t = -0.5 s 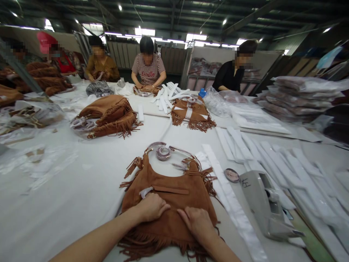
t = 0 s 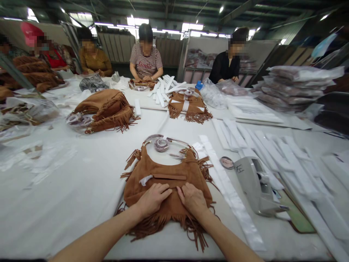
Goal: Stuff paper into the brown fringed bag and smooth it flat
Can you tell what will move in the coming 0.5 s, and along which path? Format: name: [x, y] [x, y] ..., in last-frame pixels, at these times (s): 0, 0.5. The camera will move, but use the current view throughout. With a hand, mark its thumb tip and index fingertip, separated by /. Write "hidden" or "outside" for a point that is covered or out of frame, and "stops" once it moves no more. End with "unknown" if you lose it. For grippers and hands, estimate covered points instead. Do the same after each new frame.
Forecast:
right hand: [179, 187]/[183, 191] [186, 201]/[182, 193]

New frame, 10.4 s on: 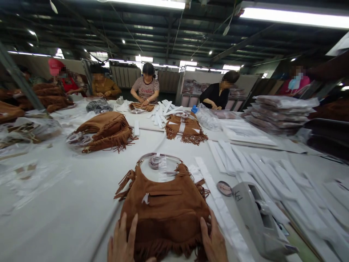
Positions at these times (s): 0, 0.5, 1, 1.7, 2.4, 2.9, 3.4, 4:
left hand: [144, 243]/[135, 213] [120, 233]/[131, 205] [108, 245]/[125, 216] [147, 242]/[152, 240] [144, 237]/[149, 225] unknown
right hand: [203, 218]/[209, 206] [199, 221]/[205, 208] [205, 233]/[206, 218] [174, 243]/[171, 237] [179, 241]/[173, 242] unknown

